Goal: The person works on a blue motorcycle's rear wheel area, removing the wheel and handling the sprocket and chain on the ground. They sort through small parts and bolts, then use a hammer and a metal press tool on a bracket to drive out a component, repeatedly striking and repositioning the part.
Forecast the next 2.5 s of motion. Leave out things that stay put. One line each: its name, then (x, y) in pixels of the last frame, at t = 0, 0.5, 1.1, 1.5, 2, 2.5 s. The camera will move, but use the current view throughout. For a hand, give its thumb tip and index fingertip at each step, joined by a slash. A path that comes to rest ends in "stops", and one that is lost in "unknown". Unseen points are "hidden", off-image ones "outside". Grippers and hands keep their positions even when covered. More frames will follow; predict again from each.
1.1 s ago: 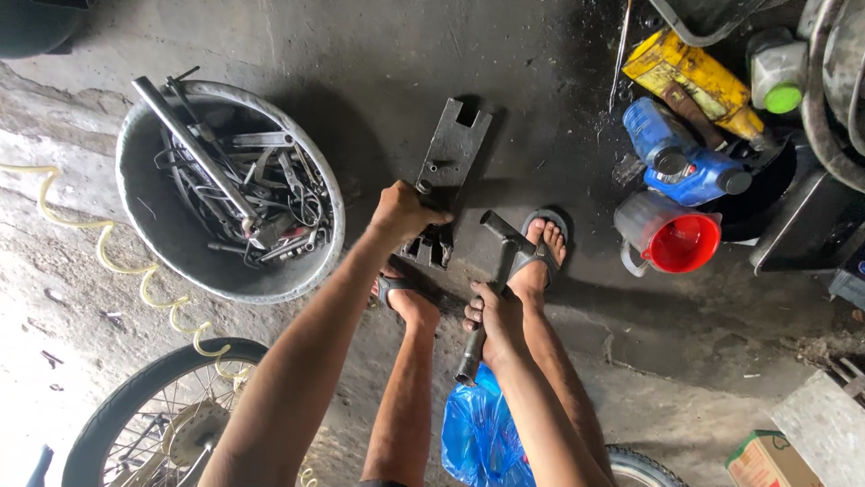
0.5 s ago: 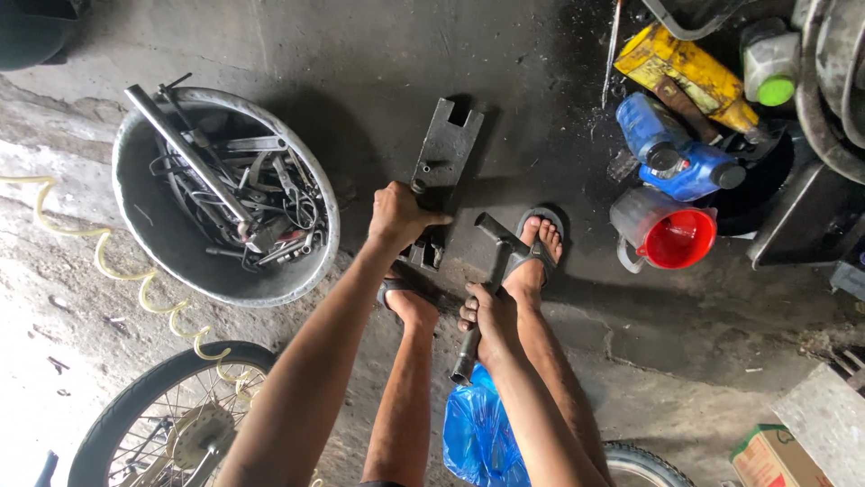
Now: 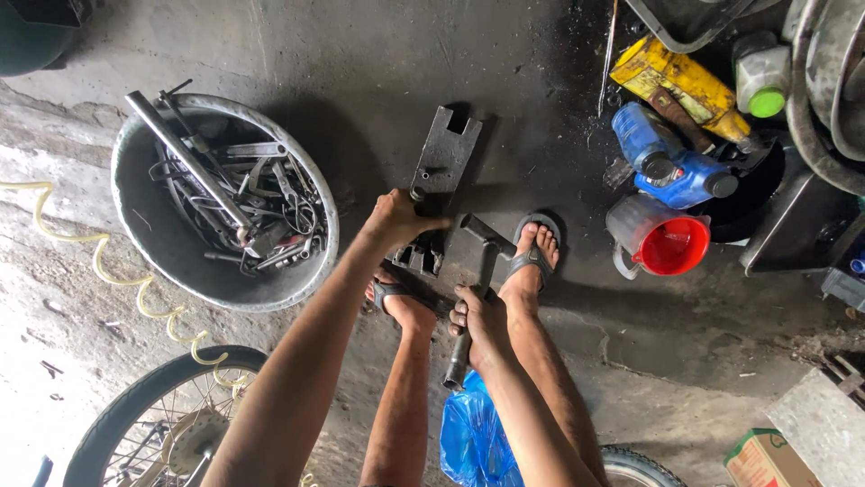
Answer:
left hand: (444, 226)/(412, 213) (440, 222)/(419, 209) (436, 226)/(419, 204) (439, 225)/(420, 213) (445, 226)/(430, 203) (441, 229)/(432, 204)

